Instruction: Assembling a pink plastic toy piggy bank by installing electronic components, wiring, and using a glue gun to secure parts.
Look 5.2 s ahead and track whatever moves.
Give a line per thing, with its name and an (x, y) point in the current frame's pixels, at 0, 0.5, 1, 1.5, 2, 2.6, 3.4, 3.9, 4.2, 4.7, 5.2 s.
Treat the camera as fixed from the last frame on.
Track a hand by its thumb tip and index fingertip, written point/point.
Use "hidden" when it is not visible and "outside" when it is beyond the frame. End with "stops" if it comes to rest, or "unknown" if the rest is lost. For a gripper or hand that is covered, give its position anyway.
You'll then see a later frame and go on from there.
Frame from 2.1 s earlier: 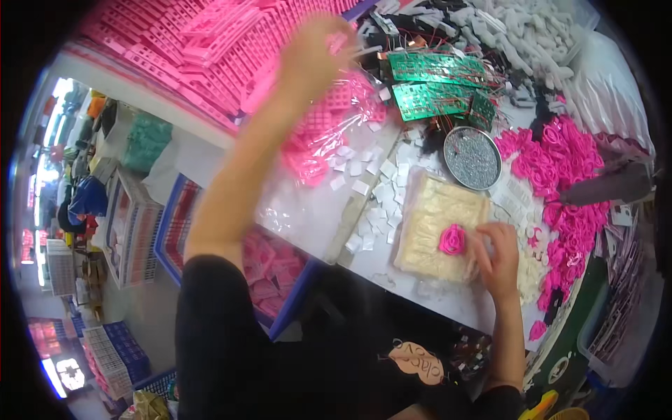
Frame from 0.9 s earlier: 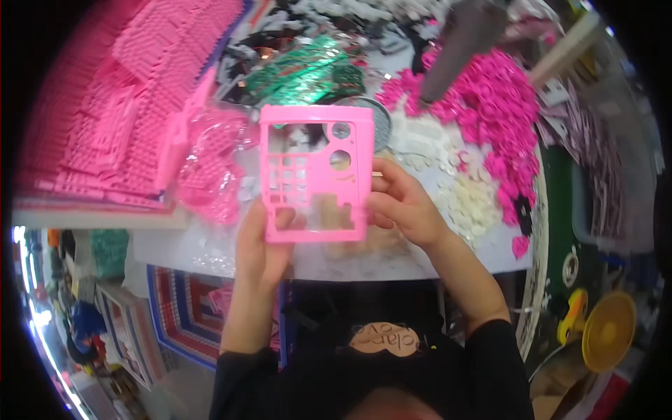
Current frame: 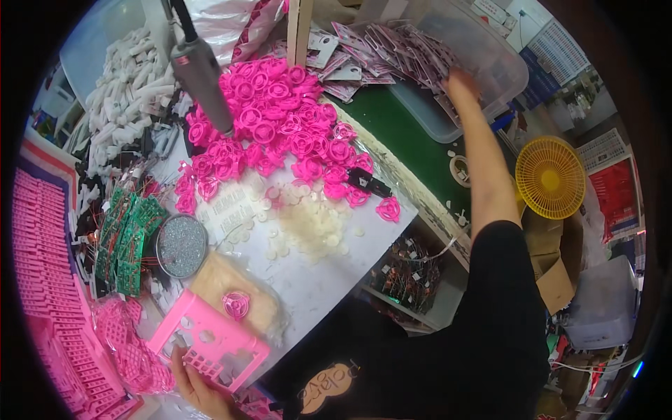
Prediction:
pink plastic front panel: (208, 342) (215, 316) (195, 312) (200, 301) (223, 327) (224, 328) (228, 332) (225, 331) (210, 329) (214, 324) (198, 308)
cartoon-printed faceplate card: hidden (428, 38) (217, 309) (223, 290) (229, 343) (230, 344) (230, 347) (231, 346) (218, 340) (218, 333) hidden
left hand: (185, 365)/(170, 346) (199, 344)/(182, 324) (216, 329)/(200, 315) (219, 342)/(173, 332) (254, 345)/(185, 339) (257, 348)/(193, 341) (255, 351)/(188, 338) (215, 348)/(182, 340) (180, 350)/(188, 339) (197, 357)/(207, 341) (180, 356)/(172, 344)
right hand: (444, 77)/(449, 74) (424, 53)/(433, 48) (250, 349)/(217, 329) (285, 291)/(264, 263) (249, 347)/(222, 301) (249, 356)/(221, 315) (259, 362)/(222, 318) (259, 351)/(224, 310) (265, 347)/(238, 326) (267, 352)/(241, 328) (238, 287)/(213, 273)

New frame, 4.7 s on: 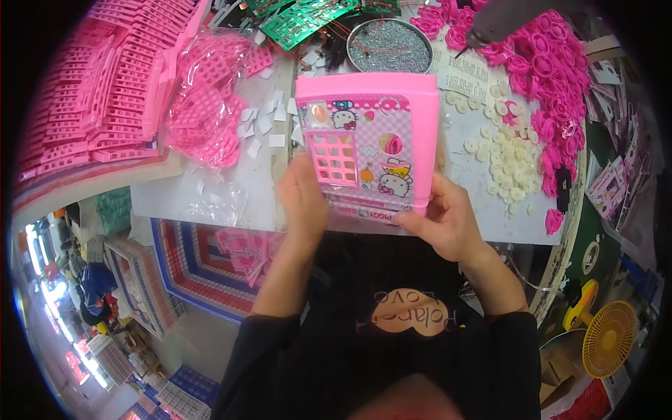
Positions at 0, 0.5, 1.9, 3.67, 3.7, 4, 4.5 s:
pink plastic front panel: (366, 145) (390, 116) (393, 141) stops
left hand: (301, 158)/(324, 151) (315, 142)/(322, 121) (364, 199)/(362, 187) (389, 179)/(393, 149) stops
right hand: (397, 225)/(392, 176) (434, 141)/(424, 104) (437, 132)/(436, 114) (414, 147)/(414, 138) (414, 147)/(414, 138) (415, 145)/(418, 136) (425, 156)/(429, 139)

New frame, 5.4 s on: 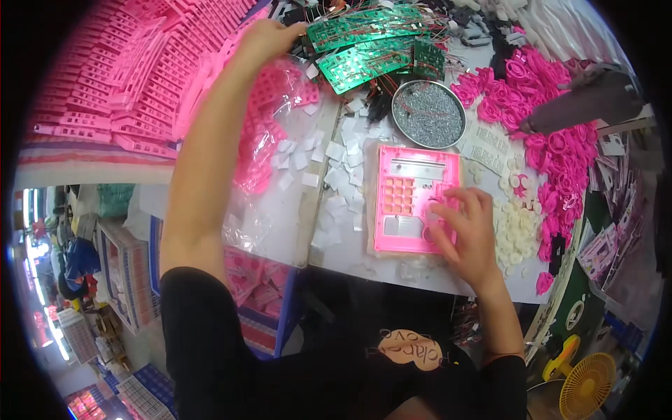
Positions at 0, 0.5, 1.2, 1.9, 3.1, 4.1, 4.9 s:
brown-backed circuit board with wires: hidden hidden (400, 164) (411, 201) (375, 234) (360, 305) (343, 293)
pink button keypad: (304, 93) (304, 93) (304, 93) (304, 93) (304, 93) (305, 95) (409, 166)
left hand: (305, 30)/(287, 43) (323, 4)/(316, 2) (390, 172)/(395, 165) (374, 261)/(403, 211) (384, 250)/(400, 232) (353, 303)/(365, 288) (353, 285)/(363, 286)
right hand: (437, 226)/(438, 210) (444, 243)/(446, 227) (425, 171)/(426, 153) (436, 200)/(433, 176) (466, 257)/(450, 251) (310, 119)/(306, 116) (423, 168)/(421, 164)

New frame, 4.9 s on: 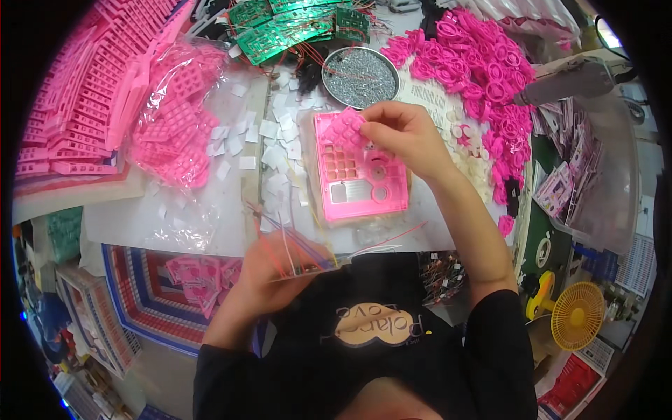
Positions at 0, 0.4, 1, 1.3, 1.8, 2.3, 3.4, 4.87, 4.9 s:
brown-backed circuit board with wires: (304, 272) (285, 275) (300, 268) (326, 258) (366, 234) (348, 158) stops
pink button keypad: (348, 129) (335, 164) (335, 160) (335, 160) (345, 162) hidden hidden hidden hidden
left hand: (313, 262)/(324, 260) (295, 278)/(293, 262) (298, 263)/(312, 258) (330, 260)/(339, 251) (357, 253)/(370, 242) (342, 251)/(343, 211) (340, 213)/(342, 176) (350, 150)/(343, 146) (344, 165)/(339, 159)
right hand: (363, 129)/(360, 126) (359, 170)/(350, 168) (351, 219)/(330, 171) (352, 222)/(330, 170) (377, 259)/(343, 229) (346, 148)/(339, 135) (365, 139)/(368, 108) (358, 198)/(354, 175) (358, 199)/(354, 177)

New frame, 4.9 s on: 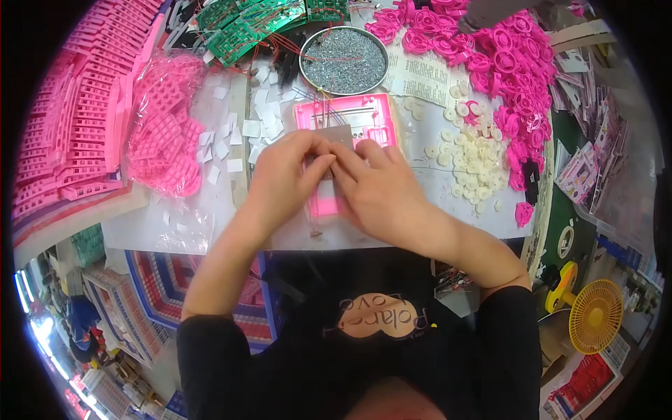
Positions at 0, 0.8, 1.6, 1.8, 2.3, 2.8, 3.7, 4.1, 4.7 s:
grey electric screwdriver: (491, 10) (465, 140) (449, 95) (434, 96) (526, 69) (534, 107) (517, 180) (492, 148) (428, 179)
left hand: (328, 158)/(324, 152) (338, 180)/(337, 173) (342, 191)/(344, 174) (343, 190)/(343, 173) (345, 65)/(338, 64) (347, 41)/(338, 45) (360, 180)/(354, 169) (341, 61)/(335, 60) (307, 164)/(299, 157)
right hand: (347, 194)/(341, 170) (367, 178)/(356, 121) (356, 110)/(357, 91) (336, 122)/(346, 103) (466, 57)/(441, 18) (473, 106)/(458, 71) (446, 202)/(430, 142) (400, 171)/(394, 130) (320, 192)/(334, 172)

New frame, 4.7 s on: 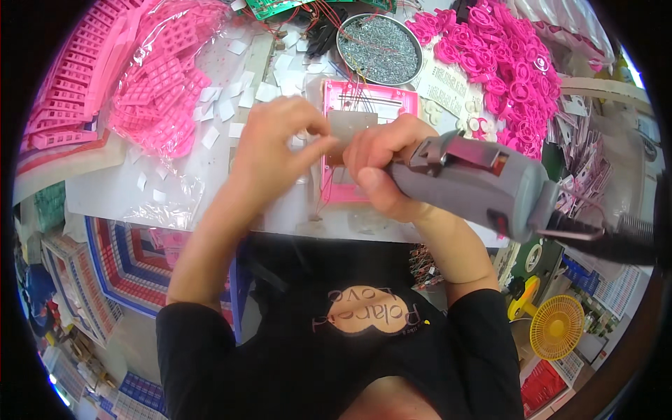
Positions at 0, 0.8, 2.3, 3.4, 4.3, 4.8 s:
grey electric screwdriver: (462, 184) (474, 104) (501, 50) (568, 78) (568, 78) hidden
left hand: (330, 143)/(323, 134) (324, 162)/(317, 155) (356, 191)/(358, 184) (337, 169)/(341, 148) (347, 174)/(345, 170) (350, 175)/(353, 171)
right hand: (362, 176)/(379, 158) (371, 105)/(376, 85) (421, 84)/(440, 32) (368, 150)/(358, 133) (365, 178)/(361, 161) (366, 172)/(366, 163)

